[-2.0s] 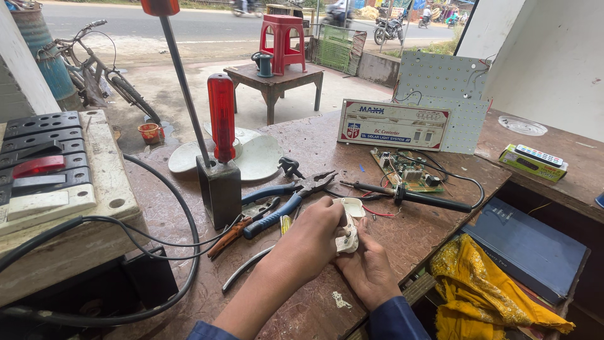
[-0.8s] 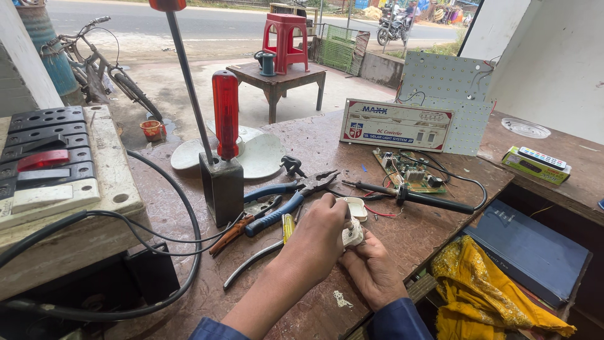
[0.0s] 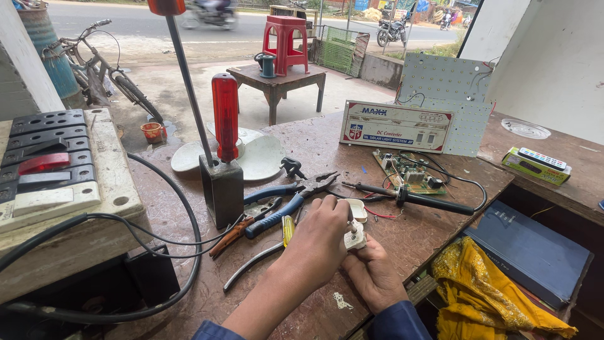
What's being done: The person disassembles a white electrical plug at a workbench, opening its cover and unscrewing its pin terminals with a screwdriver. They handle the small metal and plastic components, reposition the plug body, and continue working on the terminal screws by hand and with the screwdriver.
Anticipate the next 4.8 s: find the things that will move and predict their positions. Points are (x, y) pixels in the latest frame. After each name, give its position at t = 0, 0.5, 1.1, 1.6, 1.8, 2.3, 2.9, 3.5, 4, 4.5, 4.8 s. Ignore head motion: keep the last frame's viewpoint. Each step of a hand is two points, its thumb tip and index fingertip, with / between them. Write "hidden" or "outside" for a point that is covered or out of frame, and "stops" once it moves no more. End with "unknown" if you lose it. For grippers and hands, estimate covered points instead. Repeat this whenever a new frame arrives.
left hand: (337, 234)/(343, 217) (352, 226)/(344, 216) (352, 228)/(348, 214) (351, 228)/(347, 214) (347, 232)/(347, 215) (348, 234)/(347, 217) (348, 235)/(347, 223) (343, 240)/(346, 224) (352, 235)/(345, 225) (354, 228)/(342, 225) (349, 227)/(339, 228)

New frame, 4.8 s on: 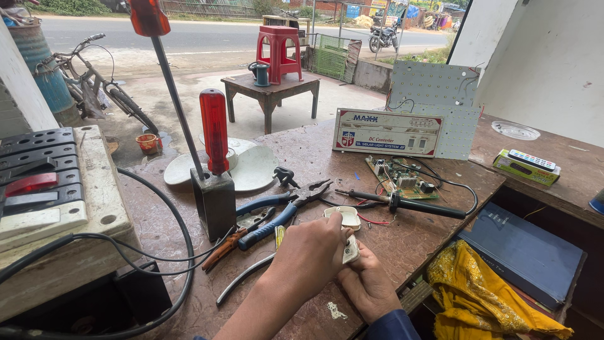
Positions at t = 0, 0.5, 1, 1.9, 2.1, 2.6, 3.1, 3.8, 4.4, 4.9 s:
white plug body with metal pins: (350, 250) (349, 250) (344, 250) (334, 255) (329, 259) (323, 261) (321, 258) (324, 281) stops
left hand: (342, 236)/(333, 237) (345, 234)/(332, 236) (345, 229)/(329, 233) (315, 216)/(309, 224) (309, 226)/(303, 217) (306, 228)/(299, 211) (302, 224)/(297, 208) (315, 248)/(315, 228) (316, 250)/(315, 226) (334, 240)/(322, 234)
right hand: (347, 260)/(338, 235) (347, 260)/(338, 233) (345, 254)/(336, 230) (337, 254)/(327, 235) (334, 255)/(324, 237) (331, 252)/(321, 241) (337, 258)/(327, 241) (361, 237)/(364, 231) (357, 236)/(357, 226) (352, 235)/(359, 228)

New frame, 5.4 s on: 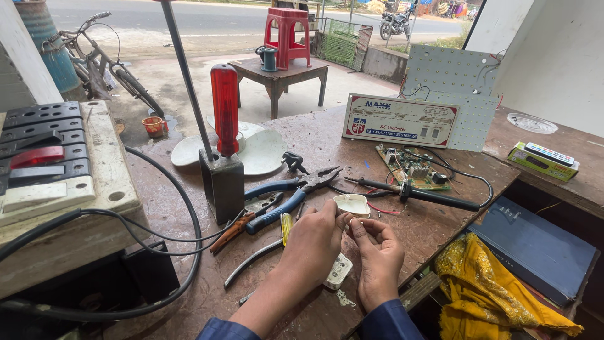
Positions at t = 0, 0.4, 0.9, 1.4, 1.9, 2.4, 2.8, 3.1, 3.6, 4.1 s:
white plug body with metal pins: (337, 270) (337, 270) (337, 270) (337, 270) (330, 267) (332, 264) (339, 257) (343, 256) (349, 247) (375, 264)
loose metal plug pin: (345, 224) (317, 222) (315, 232) (319, 240) hidden hidden hidden hidden hidden hidden
small terminal screw: (350, 221) (345, 228) (345, 235) (344, 236) hidden hidden hidden hidden hidden hidden
left hand: (344, 217)/(332, 220) (316, 209)/(311, 208) (320, 230)/(319, 220) (312, 233)/(319, 230) (316, 295)/(344, 240) (321, 298)/(335, 239) (327, 281)/(337, 228) (334, 284)/(340, 232) (340, 261)/(342, 231) (362, 265)/(378, 241)
right hand: (355, 224)/(360, 221) (346, 234)/(351, 227) (350, 236)/(355, 234) (352, 239)/(361, 229) (359, 235)/(363, 230) (348, 241)/(344, 238) (344, 247)/(349, 226) (351, 246)/(357, 224) (368, 233)/(360, 224) (380, 232)/(358, 223)

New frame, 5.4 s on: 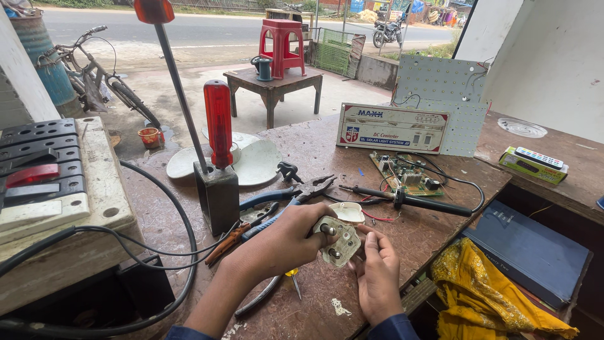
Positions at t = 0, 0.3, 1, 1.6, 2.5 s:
white plug body with metal pins: (337, 241) (332, 235) (327, 235) (338, 255) (326, 259)
left hand: (332, 238)/(335, 224) (330, 229)/(331, 215) (326, 226)/(319, 214) (334, 243)/(333, 229) (212, 254)/(208, 253)
right hand: (372, 236)/(361, 230) (357, 243)/(349, 244) (343, 257)/(348, 242) (324, 277)/(344, 230) (313, 276)/(329, 239)

